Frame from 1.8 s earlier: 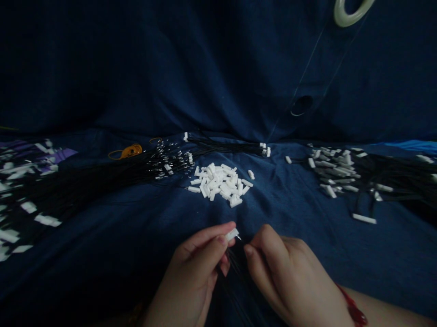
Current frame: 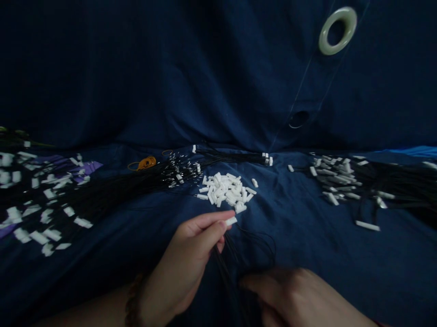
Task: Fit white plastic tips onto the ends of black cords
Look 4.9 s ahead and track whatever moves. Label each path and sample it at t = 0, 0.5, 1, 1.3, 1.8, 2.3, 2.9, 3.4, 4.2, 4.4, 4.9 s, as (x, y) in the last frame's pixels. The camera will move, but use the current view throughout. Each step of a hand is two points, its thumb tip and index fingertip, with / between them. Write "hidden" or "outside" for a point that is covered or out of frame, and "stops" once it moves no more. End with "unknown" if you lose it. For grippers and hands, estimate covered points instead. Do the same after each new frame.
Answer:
white plastic tip: (231, 221) (236, 227) (231, 224) (234, 229) (236, 233) (235, 234) (236, 236) (238, 238) stops
bunch of black cords: (231, 263) (233, 266) (238, 260) (239, 261) (238, 265) (235, 265) (237, 267) (239, 269) stops
left hand: (230, 219)/(235, 213) (232, 225)/(239, 220) (230, 223)/(236, 217) (232, 229)/(239, 223) (232, 229)/(238, 224) (233, 234)/(235, 227) (234, 238)/(236, 229) (237, 239)/(238, 232) stops

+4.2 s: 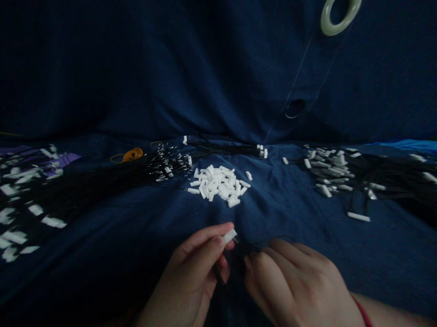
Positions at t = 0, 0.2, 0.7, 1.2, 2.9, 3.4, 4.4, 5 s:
white plastic tip: (229, 236) (230, 237) (230, 237) (234, 241) (223, 227) (222, 229) stops
bunch of black cords: (233, 271) (233, 270) (233, 271) (236, 276) (228, 268) (223, 264) (227, 264) (227, 265)
left hand: (231, 239)/(229, 230) (231, 238)/(230, 228) (230, 238)/(231, 230) (232, 239)/(235, 233) (221, 226)/(227, 219) (218, 230)/(224, 221) (220, 230)/(225, 223) (224, 232)/(224, 224)
right hand: (252, 263)/(262, 286) (251, 265)/(263, 288) (249, 267)/(260, 289) (248, 255)/(253, 273) (259, 245)/(247, 261) (253, 260)/(251, 272) (253, 249)/(251, 265) (249, 251)/(253, 270)

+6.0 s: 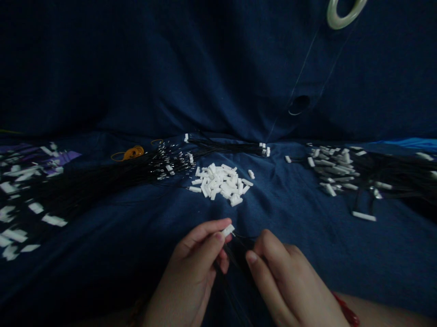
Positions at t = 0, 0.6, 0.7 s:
white plastic tip: (227, 231) (232, 236) (234, 238)
left hand: (230, 232)/(229, 222) (227, 237)/(233, 230) (230, 239)/(236, 233)
right hand: (250, 252)/(253, 272) (244, 253)/(242, 267) (244, 252)/(244, 270)

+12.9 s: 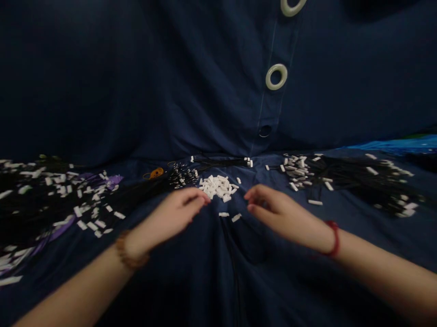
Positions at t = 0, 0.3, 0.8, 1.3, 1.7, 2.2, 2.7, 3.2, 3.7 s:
white plastic tip: (236, 217) (234, 213) (232, 198) (233, 201) (233, 202) (230, 205) (227, 200) stops
bunch of black cords: (236, 250) (233, 235) (231, 223) (235, 226) (236, 227) (234, 230) (232, 225) stops
left hand: (204, 196)/(206, 196) (228, 213)/(231, 217) (231, 209)/(229, 211) (233, 214)/(234, 213) (233, 212)/(234, 216) (232, 213)/(235, 220) (227, 210)/(233, 206) (227, 209)/(233, 211) (228, 210)/(234, 210)

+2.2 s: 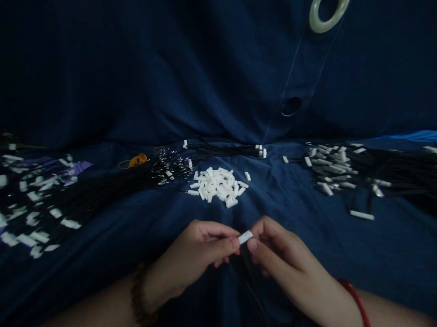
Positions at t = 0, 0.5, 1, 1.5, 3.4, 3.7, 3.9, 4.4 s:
white plastic tip: (245, 237) (240, 232) (236, 230) (238, 232) (229, 225) (229, 224) (231, 229) (231, 230)
bunch of black cords: (247, 273) (244, 268) (246, 266) (244, 264) (251, 259) (248, 262) (237, 270) (241, 267)
left hand: (242, 239)/(246, 248) (235, 235)/(244, 226) (234, 231)/(242, 233) (236, 232)/(243, 229) (231, 225)/(238, 223) (232, 225)/(238, 226) (233, 228)/(240, 230) (236, 232)/(243, 231)
right hand: (248, 241)/(250, 252) (243, 249)/(243, 257) (253, 290)/(243, 262) (266, 288)/(252, 293) unknown

